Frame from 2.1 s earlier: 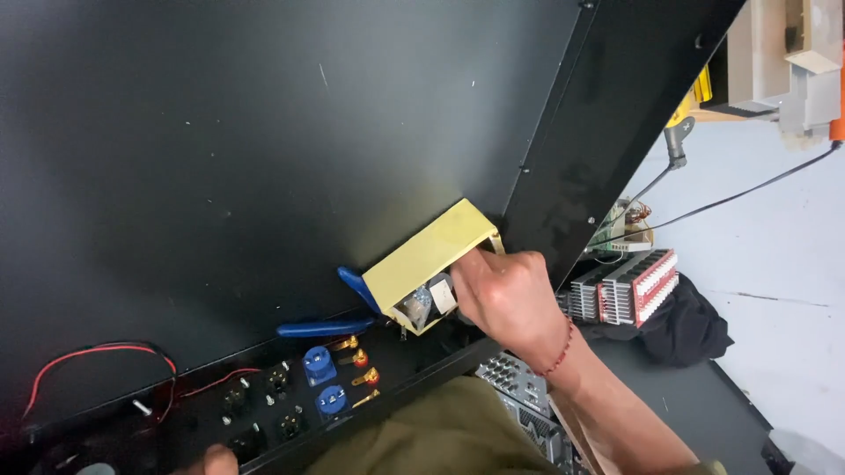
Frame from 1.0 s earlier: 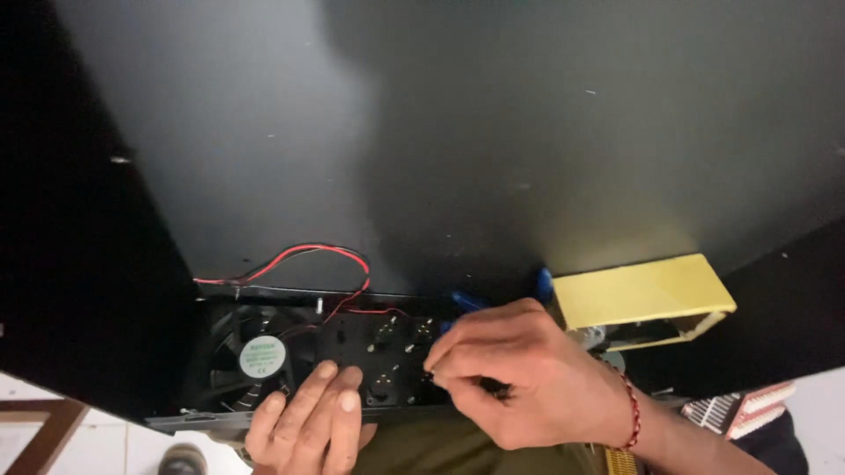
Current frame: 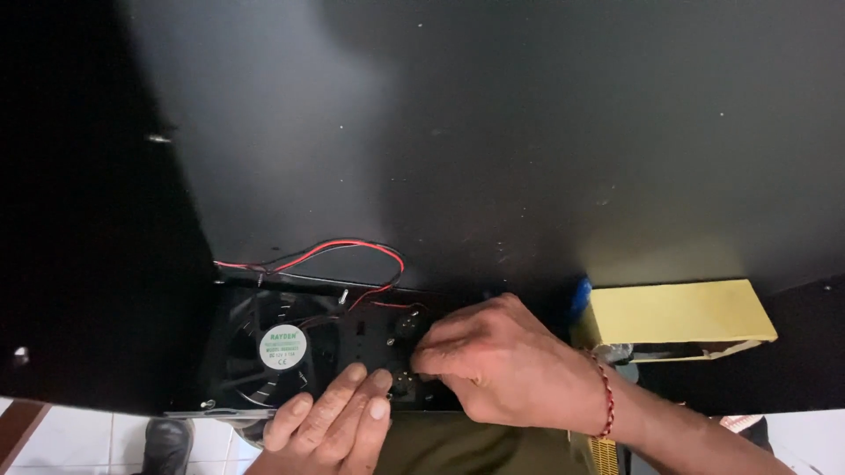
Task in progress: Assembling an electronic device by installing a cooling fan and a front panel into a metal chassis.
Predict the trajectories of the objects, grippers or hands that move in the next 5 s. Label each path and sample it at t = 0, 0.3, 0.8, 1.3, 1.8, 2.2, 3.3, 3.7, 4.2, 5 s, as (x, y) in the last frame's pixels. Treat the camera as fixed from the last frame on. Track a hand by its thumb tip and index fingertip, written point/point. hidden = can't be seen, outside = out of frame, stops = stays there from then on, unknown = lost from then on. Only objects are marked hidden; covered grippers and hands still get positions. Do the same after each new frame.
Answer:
left hand: (384, 396)/(382, 404) (385, 412)/(381, 407) (392, 424)/(379, 403) (394, 426)/(381, 405) (394, 429)/(382, 404) (394, 425)/(381, 403) (396, 392)/(405, 390) (399, 394)/(408, 391) (403, 394)/(408, 389) (379, 391)/(372, 404)
right hand: (446, 357)/(435, 375) (449, 354)/(444, 372) (449, 356)/(445, 368) (446, 358)/(456, 367) (452, 359)/(436, 364) (452, 358)/(456, 368) (451, 365)/(469, 373) (453, 361)/(469, 366) (452, 361)/(465, 367) (443, 386)/(457, 395)

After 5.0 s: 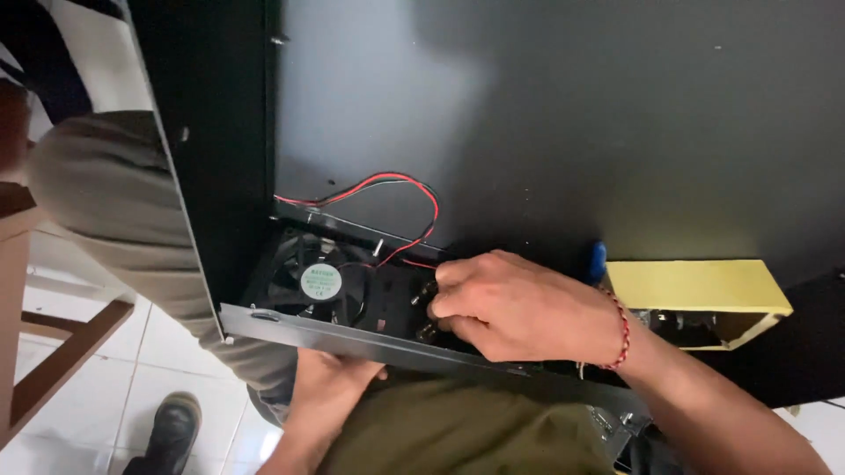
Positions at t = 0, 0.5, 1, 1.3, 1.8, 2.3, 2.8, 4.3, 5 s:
small silver screw: hidden hidden hidden hidden hidden hidden (396, 424) (412, 401) (410, 395)
small metal nut: hidden hidden hidden hidden hidden hidden (408, 427) (421, 396) (421, 387)
left hand: (393, 340)/(385, 352) (377, 329)/(389, 296) (386, 316)/(359, 298) (375, 320)/(352, 300) (414, 335)/(383, 295) (360, 365)/(345, 353) (382, 430)/(401, 409) (379, 403)/(412, 410) (394, 400)/(409, 401)
right hand: (456, 317)/(469, 326) (461, 331)/(472, 333) (471, 321)/(491, 325) (467, 315)/(484, 322) (467, 315)/(479, 324) (471, 305)/(456, 315) (430, 420)/(410, 421) (433, 379)/(412, 381) (434, 385)/(418, 383)

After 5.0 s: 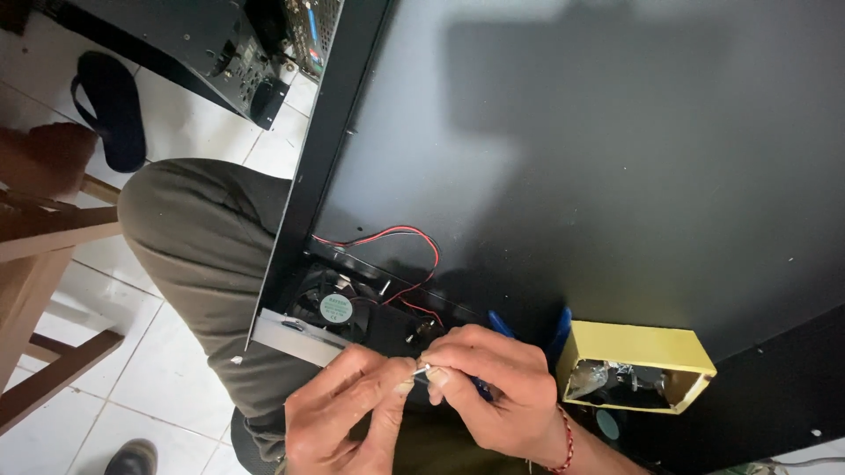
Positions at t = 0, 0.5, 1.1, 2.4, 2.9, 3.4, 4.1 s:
orange-yellow box of screws: hidden hidden hidden outside outside (399, 259) (477, 359)

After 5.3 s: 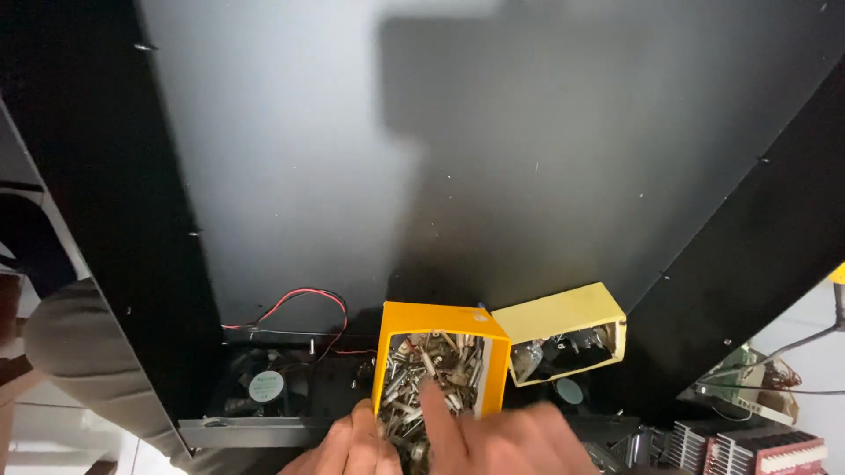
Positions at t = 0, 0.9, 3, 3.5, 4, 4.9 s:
black metal chassis: (442, 178) (442, 178) (442, 178) (442, 178) (442, 178) (381, 236)
orange-yellow box of screws: (436, 383) (440, 405) outside outside stops
small silver screw: hidden hidden (514, 403) (498, 330) (423, 402) outside
left hand: (365, 428)/(371, 414) (399, 438)/(388, 447) outside unknown
right hand: (436, 456)/(422, 392) (442, 461)/(445, 414) (517, 387)/(513, 392) (501, 327)/(502, 332) (430, 394)/(426, 388) (377, 437)/(407, 419)

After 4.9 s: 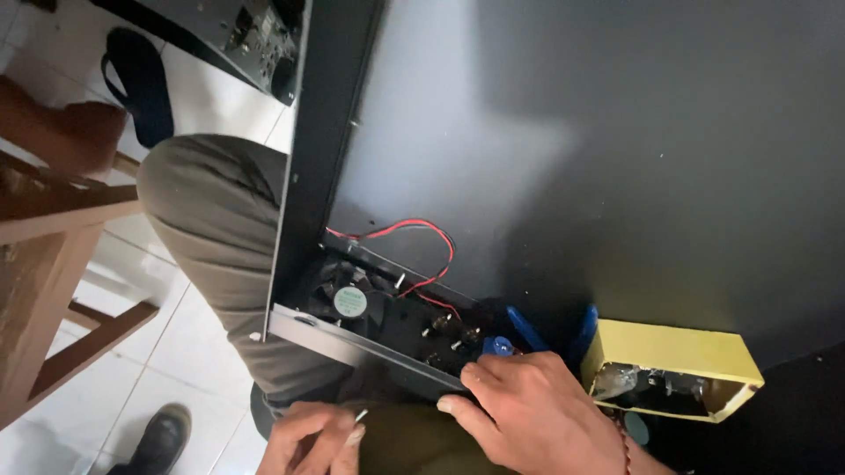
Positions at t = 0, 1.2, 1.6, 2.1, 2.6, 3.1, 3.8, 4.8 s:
black metal chassis: (568, 191) (652, 215) (698, 201) (684, 204) (672, 203) (636, 174) (626, 173) (606, 162)
small silver screw: (359, 416) hidden outside outside outside outside outside hidden
left hand: (359, 421)/(347, 414) (395, 388)/(398, 409) outside outside outside outside outside outside
right hand: (446, 393)/(480, 388) outside (606, 473)/outside outside outside (619, 387)/(714, 471) (621, 445)/outside (642, 396)/(741, 474)

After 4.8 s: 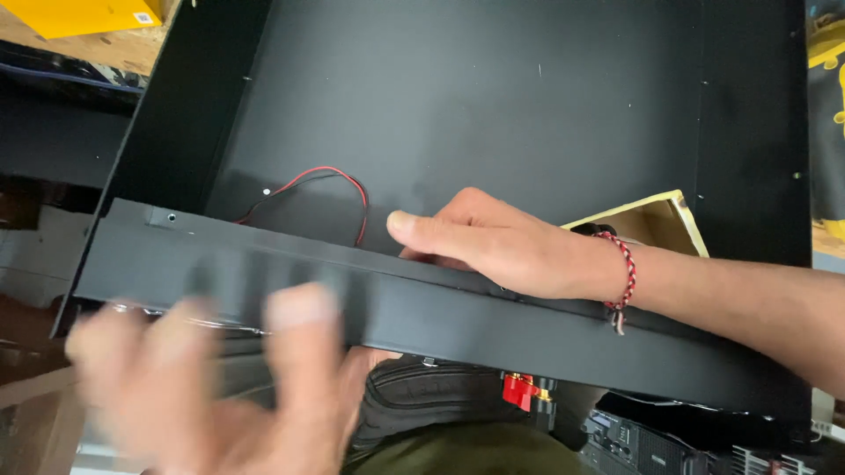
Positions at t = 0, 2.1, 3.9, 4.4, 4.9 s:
black metal chassis: (462, 165) (462, 216) stops
left hand: (384, 299)/(269, 298) (389, 322)/(395, 311) unknown
right hand: (392, 227)/(480, 259) (406, 222)/(396, 207) (600, 263)/(588, 251) (532, 391)/(525, 389) unknown

